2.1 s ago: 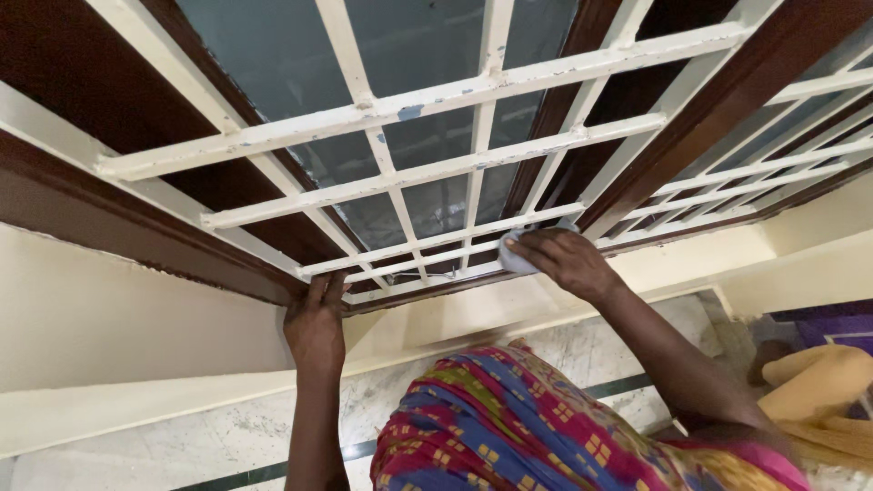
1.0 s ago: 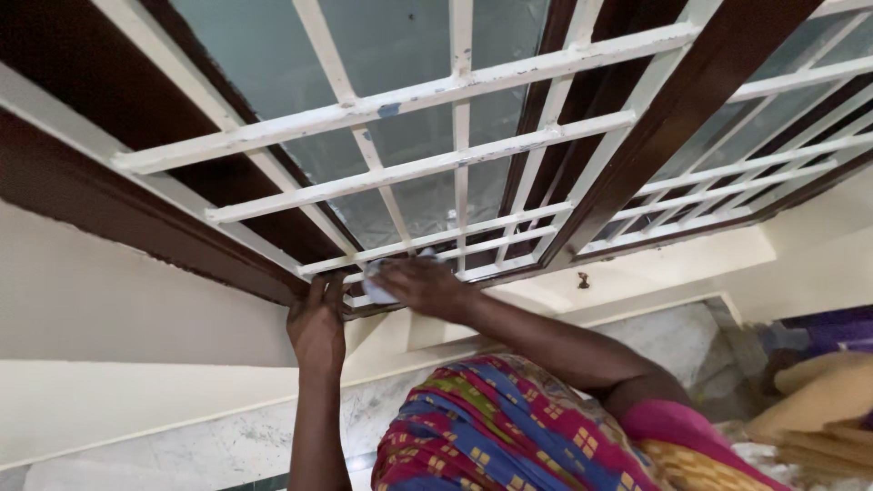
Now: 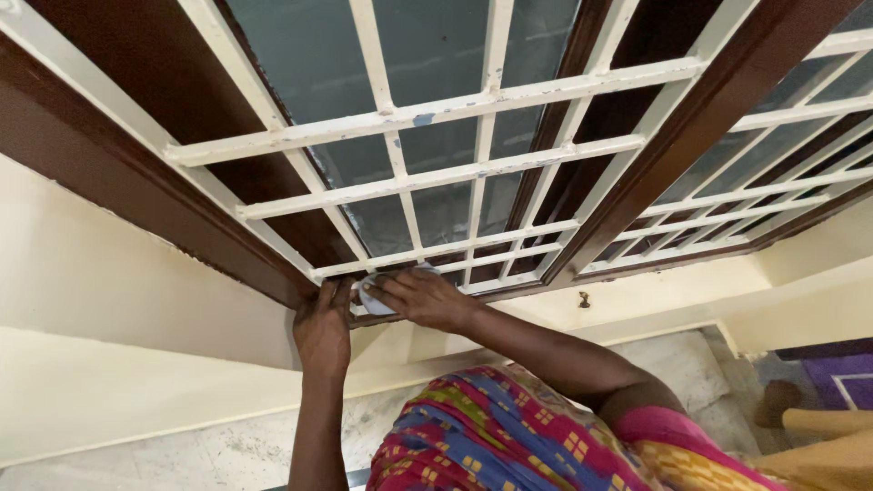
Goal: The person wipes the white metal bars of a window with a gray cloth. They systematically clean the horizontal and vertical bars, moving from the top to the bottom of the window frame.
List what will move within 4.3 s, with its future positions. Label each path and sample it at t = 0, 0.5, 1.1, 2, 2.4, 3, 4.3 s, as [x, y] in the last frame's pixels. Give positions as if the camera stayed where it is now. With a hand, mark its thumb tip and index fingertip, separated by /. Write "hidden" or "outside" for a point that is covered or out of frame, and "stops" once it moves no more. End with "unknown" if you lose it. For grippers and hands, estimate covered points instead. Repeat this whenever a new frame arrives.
gray cloth: [382, 292] [512, 265] [482, 272] [366, 278] [539, 245] [378, 272] [534, 244]
left hand: [343, 301]/[346, 278] [343, 301]/[348, 277] [341, 301]/[347, 278] [329, 287]/[329, 264] [331, 285]/[332, 260] [335, 275]/[331, 262] [330, 279]/[333, 254]
right hand: [403, 301]/[368, 283] [528, 275]/[498, 257] [497, 280]/[468, 263] [377, 291]/[342, 271] [542, 254]/[518, 236] [398, 285]/[363, 265] [556, 261]/[522, 234]

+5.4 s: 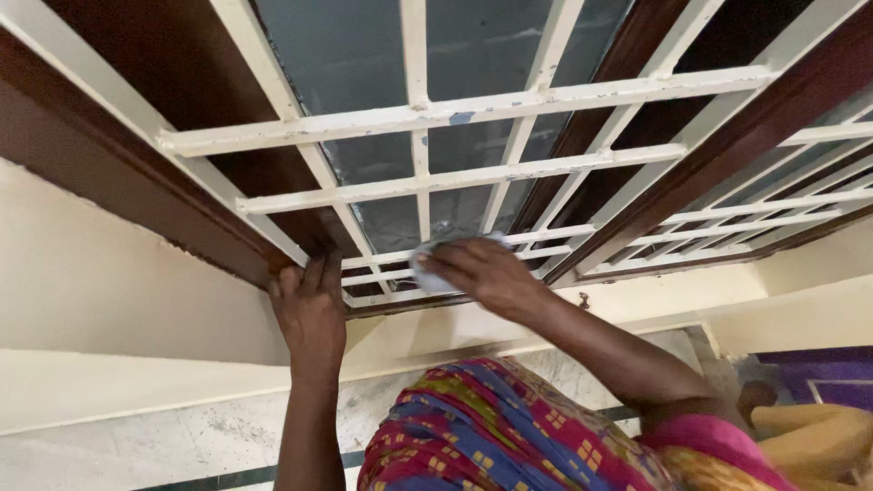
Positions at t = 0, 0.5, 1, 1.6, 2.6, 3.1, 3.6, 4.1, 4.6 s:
gray cloth: [439, 265] [521, 253] [417, 265] [548, 250] [476, 187] [426, 184] [530, 154] [381, 182] [444, 175]
left hand: [332, 280]/[335, 251] [352, 278]/[345, 247] [380, 251]/[394, 233] [379, 259]/[387, 242] [390, 196]/[393, 172] [449, 239]/[453, 185] [548, 197]/[601, 173] [415, 201]/[445, 181] [451, 199]/[498, 168]
right hand: [453, 275]/[424, 259] [526, 266]/[506, 244] [430, 281]/[404, 256] [562, 267]/[536, 238] [479, 213]/[449, 184] [459, 232]/[460, 212] [616, 125]/[650, 61] [606, 128]/[653, 62] [641, 131]/[656, 64]

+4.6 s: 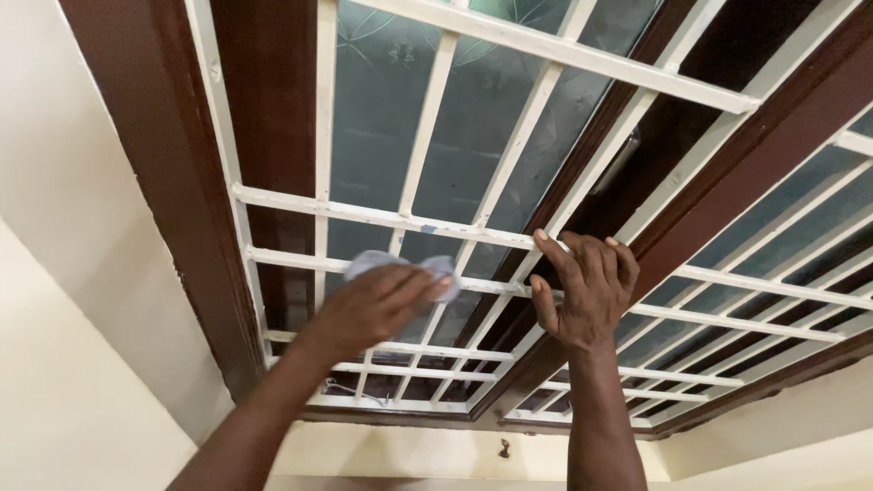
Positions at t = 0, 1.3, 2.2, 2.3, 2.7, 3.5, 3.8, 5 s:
gray cloth: [401, 276] [485, 278] [469, 227] [412, 216] [375, 222] [451, 224] [336, 209] [440, 223]
left hand: [402, 297]/[441, 278] [511, 313]/[523, 298] [473, 251]/[518, 233] [417, 241]/[457, 225] [388, 241]/[418, 220] [457, 250]/[485, 226] [350, 225]/[373, 204] [441, 243]/[473, 225]
right hand: [534, 269]/[543, 232] [549, 262]/[546, 231] [532, 246]/[533, 227] [528, 248]/[525, 229] [500, 254]/[497, 234] [481, 280]/[493, 249] [477, 287]/[477, 238] [486, 280]/[510, 247]

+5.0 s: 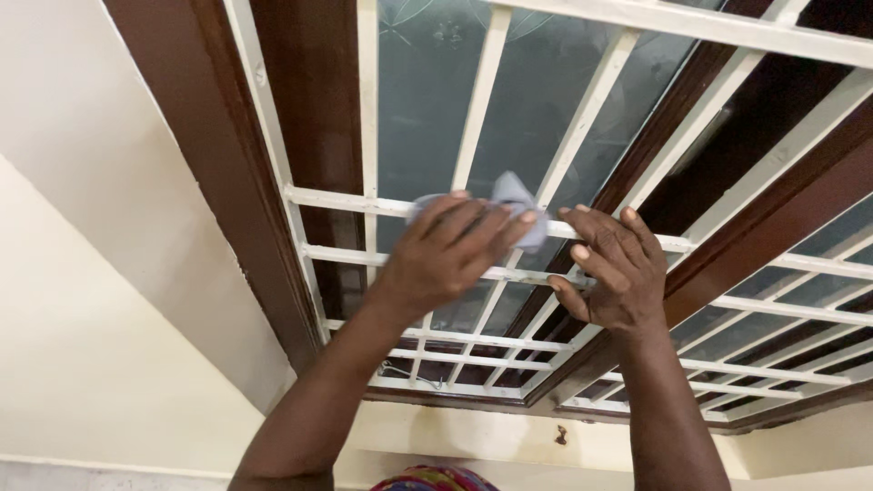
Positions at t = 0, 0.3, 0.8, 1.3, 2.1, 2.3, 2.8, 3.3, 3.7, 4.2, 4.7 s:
gray cloth: [494, 213] [346, 201] [489, 277] [409, 260] [451, 269] [499, 276] [502, 278] [474, 283] [370, 263] [561, 288] [374, 256]
left hand: [494, 233]/[530, 215] [355, 216]/[355, 195] [496, 300]/[530, 282] [408, 277]/[427, 263] [451, 287]/[473, 273] [490, 294]/[508, 284] [379, 274]/[347, 230] [352, 275]/[343, 236] [329, 282]/[326, 244] [338, 277]/[326, 253] [329, 279]/[323, 244]
right hand: [545, 273]/[574, 240] [538, 275]/[557, 239] [545, 276]/[578, 254] [535, 279]/[559, 249] [537, 276]/[563, 251] [520, 308]/[533, 266] [543, 312]/[528, 283] [482, 305]/[463, 279] [377, 288]/[349, 257] [587, 300]/[580, 276] [396, 277]/[365, 254]

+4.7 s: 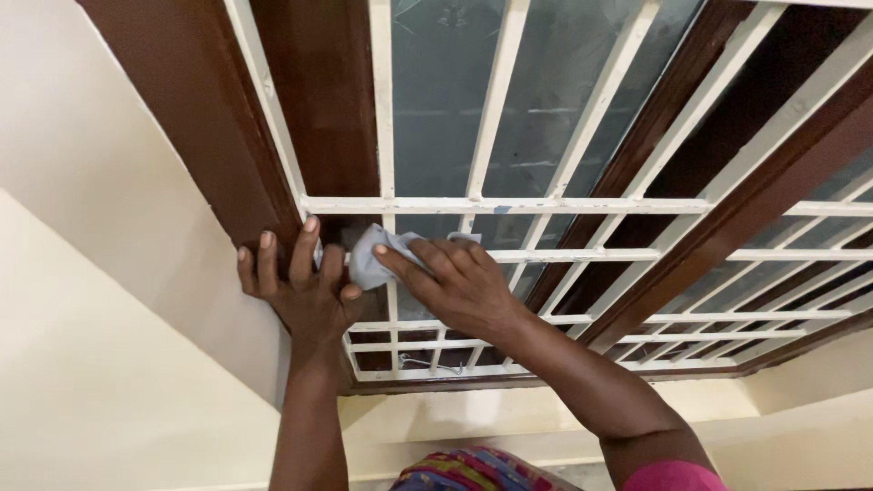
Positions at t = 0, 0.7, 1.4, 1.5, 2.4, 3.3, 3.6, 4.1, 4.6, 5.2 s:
gray cloth: [389, 255] [415, 256] [566, 258] [492, 254] [556, 320] [562, 321] [447, 329] [551, 323] [451, 352] [511, 349]
left hand: [349, 285]/[335, 249] [354, 283]/[334, 253] [357, 282]/[332, 252] [356, 282]/[333, 249] [398, 339]/[392, 318] [402, 334]/[386, 325] [403, 337]/[390, 321] [387, 342]/[381, 326] [388, 362]/[380, 341] [389, 356]/[374, 346]
right hand: [413, 273]/[380, 255] [427, 283]/[409, 262] [560, 257]/[560, 248] [493, 263]/[479, 257] [572, 331]/[557, 317] [579, 336]/[562, 322] [463, 338]/[442, 325] [563, 333]/[547, 321] [469, 365]/[445, 349] [531, 362]/[512, 346]

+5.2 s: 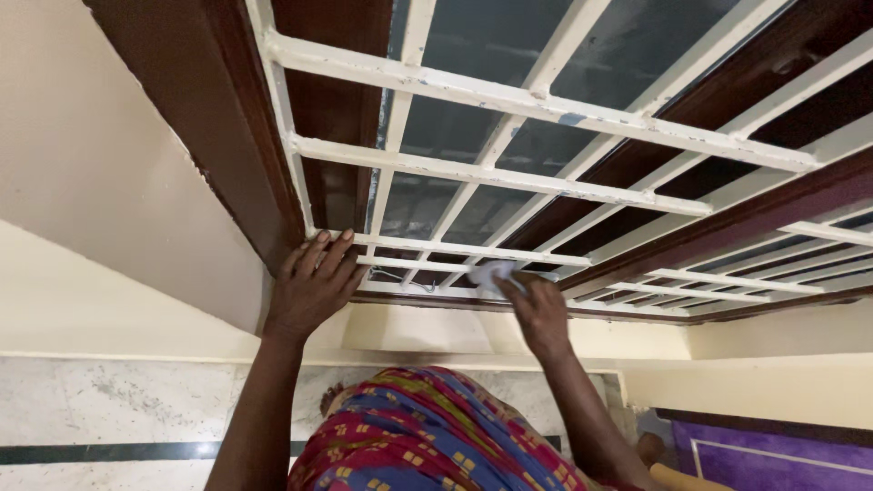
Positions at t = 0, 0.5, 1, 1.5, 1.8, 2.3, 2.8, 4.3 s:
gray cloth: [495, 277] [405, 266] [523, 275] [448, 249] [361, 240] [559, 261] [375, 243] [669, 199]
left hand: [363, 268]/[346, 254] [372, 263]/[354, 250] [369, 264]/[351, 251] [347, 254]/[338, 225] [322, 238]/[319, 229] [344, 239]/[326, 237] [329, 239]/[324, 226] [349, 162]/[347, 130]
right hand: [513, 293]/[498, 275] [429, 289]/[404, 267] [534, 291]/[521, 272] [469, 268]/[446, 251] [388, 265]/[360, 242] [561, 275]/[556, 267] [412, 273]/[386, 250] [654, 199]/[655, 200]

